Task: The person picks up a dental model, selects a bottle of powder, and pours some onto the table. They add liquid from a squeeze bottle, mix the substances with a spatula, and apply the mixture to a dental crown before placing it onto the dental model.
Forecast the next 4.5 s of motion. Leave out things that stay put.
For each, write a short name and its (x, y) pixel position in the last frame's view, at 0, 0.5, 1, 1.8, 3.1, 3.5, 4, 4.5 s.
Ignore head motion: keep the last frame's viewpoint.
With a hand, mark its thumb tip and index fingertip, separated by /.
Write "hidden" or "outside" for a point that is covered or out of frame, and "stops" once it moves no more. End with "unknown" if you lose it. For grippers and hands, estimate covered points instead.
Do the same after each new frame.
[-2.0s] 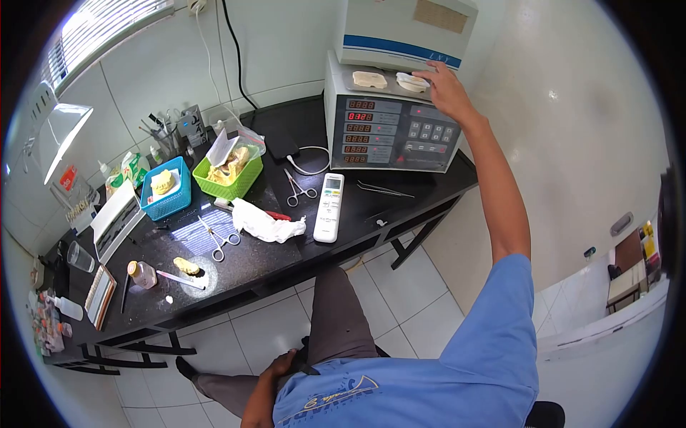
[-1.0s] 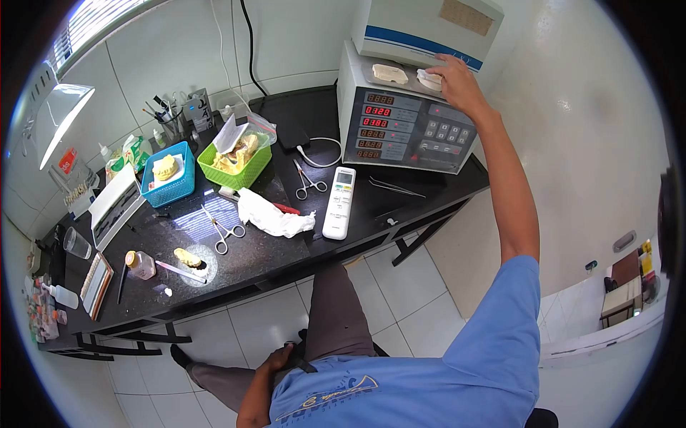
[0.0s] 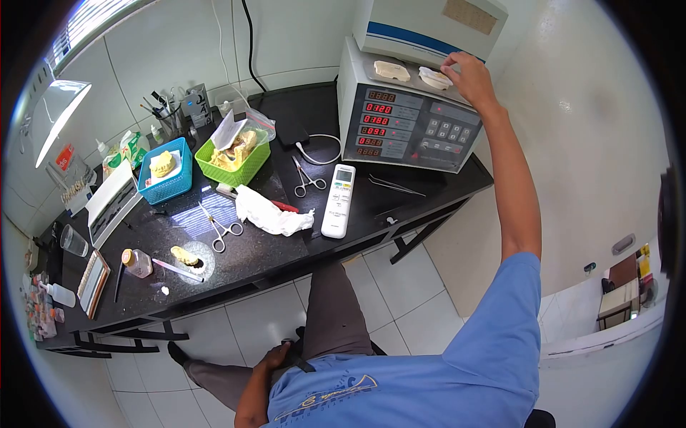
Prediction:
left hand: (288, 343)/(290, 347) (287, 343)/(288, 349) (287, 343)/(285, 350) (287, 343)/(286, 349) (287, 342)/(287, 348) (286, 338)/(279, 335) (270, 306)/(266, 286) (240, 223)/(228, 203)
right hand: (447, 68)/(445, 65) (438, 72)/(435, 70) (436, 70)/(435, 68) (440, 67)/(438, 66) (437, 70)/(436, 68) (388, 64)/(382, 71) (248, 194)/(251, 198) (248, 194)/(244, 199)

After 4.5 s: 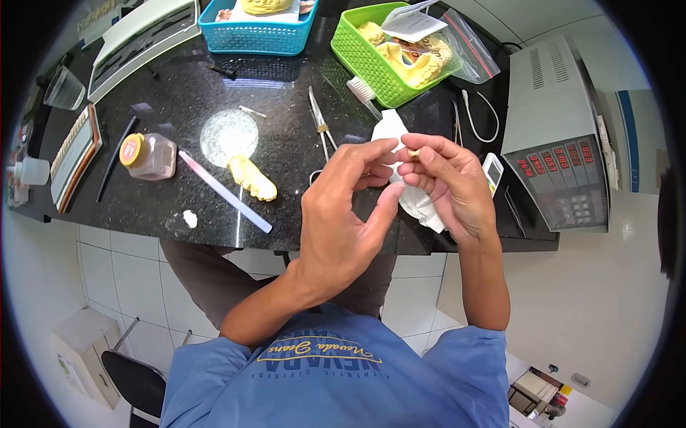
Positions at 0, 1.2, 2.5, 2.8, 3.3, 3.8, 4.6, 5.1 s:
small ivory dental crown: (414, 154) (417, 177) hidden hidden hidden (420, 165) (411, 180) (411, 184)
left hand: (394, 187)/(396, 144) (406, 185)/(406, 168) (405, 181)/(406, 148) (410, 189)/(417, 161) (383, 208)/(389, 179) (408, 179)/(409, 159) (401, 184)/(404, 176) (399, 185)/(405, 178)
right hand: (426, 148)/(404, 141) (418, 184)/(418, 164) (413, 159)/(413, 149) (417, 155)/(412, 153) (426, 146)/(424, 139) (415, 170)/(426, 141) (409, 187)/(414, 172) (410, 187)/(413, 174)

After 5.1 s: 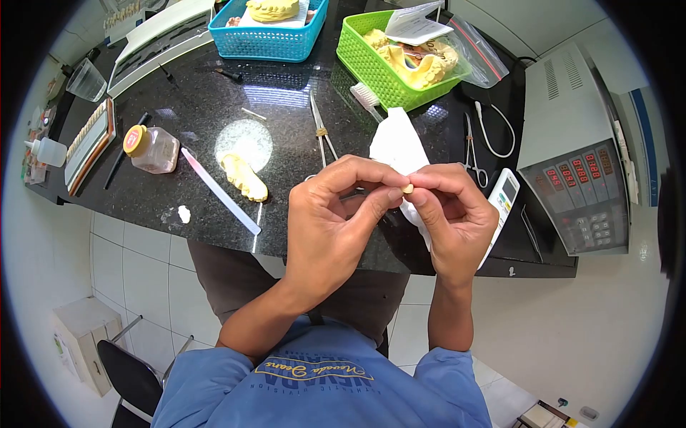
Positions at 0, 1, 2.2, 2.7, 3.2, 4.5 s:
small ivory dental crown: (408, 189) hidden hidden (411, 174) (411, 174) hidden
yellow full-arch dental model: (272, 9) (272, 9) outside outside (386, 237) (352, 204)
left hand: (395, 190)/(402, 183) (232, 59)/(237, 22) outside (335, 41)/outside (389, 282)/(384, 241) (350, 234)/(331, 157)
right hand: (409, 194)/(412, 179) (449, 158)/(441, 157) (424, 158)/(419, 144) (433, 158)/(429, 141) (408, 270)/(430, 214) (415, 161)/(414, 149)

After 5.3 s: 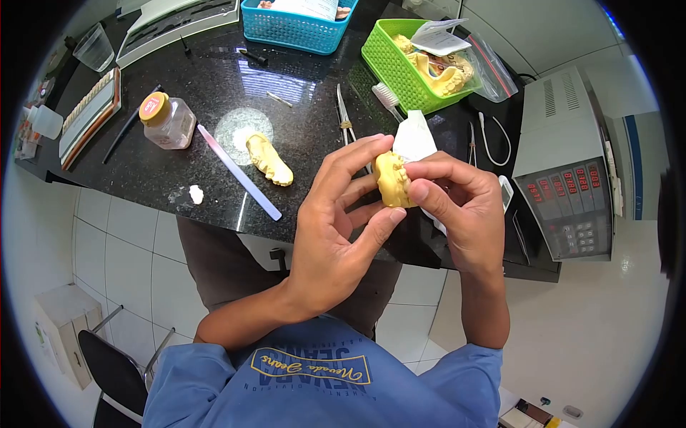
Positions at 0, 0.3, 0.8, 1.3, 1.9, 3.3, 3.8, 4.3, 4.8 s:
small ivory dental crown: (407, 182) (413, 184) (420, 196) (423, 199) (420, 189) (406, 185) (400, 184) (411, 187) (412, 184)
yellow full-arch dental model: (393, 180) (396, 181) (401, 193) (403, 204) (408, 190) (403, 185) (420, 194) (438, 204) (423, 209)
left hand: (398, 214)/(387, 139) (398, 215)/(386, 140) (411, 219)/(391, 145) (413, 221)/(398, 156) (412, 221)/(399, 146) (400, 205)/(384, 134) (387, 181)/(403, 160) (409, 182)/(405, 158) (412, 189)/(409, 176)
right hand: (409, 185)/(400, 166) (417, 183)/(403, 164) (422, 203)/(418, 183) (424, 210)/(420, 187) (422, 210)/(427, 189) (428, 195)/(443, 167) (399, 238)/(445, 149) (399, 237)/(453, 158) (382, 236)/(449, 174)

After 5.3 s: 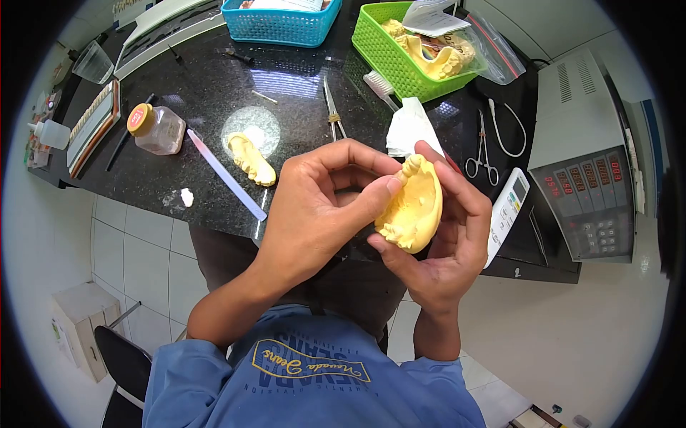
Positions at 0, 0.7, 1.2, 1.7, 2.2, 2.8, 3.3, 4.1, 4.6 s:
small ivory dental crown: (402, 177) (403, 180) (402, 181) (402, 183) hidden hidden hidden (431, 181) (427, 185)
yellow full-arch dental model: (411, 204) (409, 209) (410, 211) (408, 212) (411, 217) (408, 220) (434, 196) (404, 176) (399, 181)
left hand: (396, 180)/(394, 169) (395, 189)/(393, 174) (392, 185)/(392, 175) (395, 186)/(390, 177) (399, 192)/(388, 194) (400, 197)/(388, 195) (408, 179)/(399, 158) (416, 211)/(388, 132) (416, 213)/(389, 131)
right hand: (364, 240)/(437, 164) (363, 245)/(436, 166) (362, 249)/(441, 165) (363, 248)/(437, 168) (367, 282)/(436, 172) (366, 268)/(439, 172) (444, 233)/(460, 155) (483, 173)/(471, 149) (437, 193)/(440, 164)

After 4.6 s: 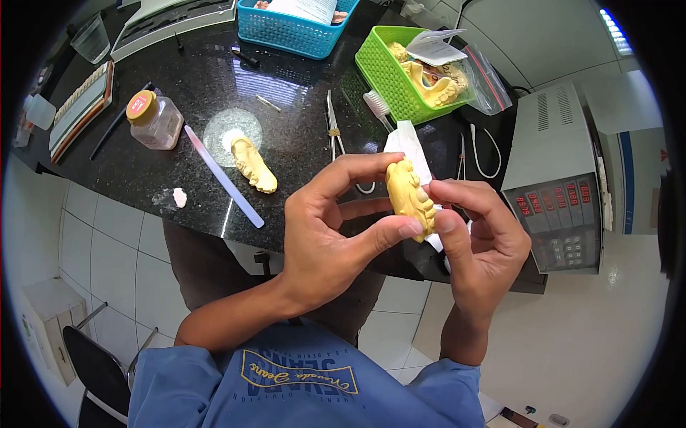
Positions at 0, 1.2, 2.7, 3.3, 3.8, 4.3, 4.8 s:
small ivory dental crown: (428, 203) (431, 212) hidden hidden hidden (442, 229) (437, 235)
yellow full-arch dental model: (409, 199) (414, 209) (403, 224) (413, 228) stops
left hand: (416, 228)/(395, 152) (421, 245)/(411, 167) (393, 252)/(402, 231) (403, 243)/(419, 237) (414, 220)/(432, 206) (434, 241)/(439, 214) (426, 246)/(431, 223)
right hand: (436, 211)/(439, 186) (433, 226)/(437, 209) (453, 219)/(450, 205) (423, 229)/(421, 220) (428, 209)/(418, 204) (469, 230)/(475, 223) (434, 244)/(458, 238)

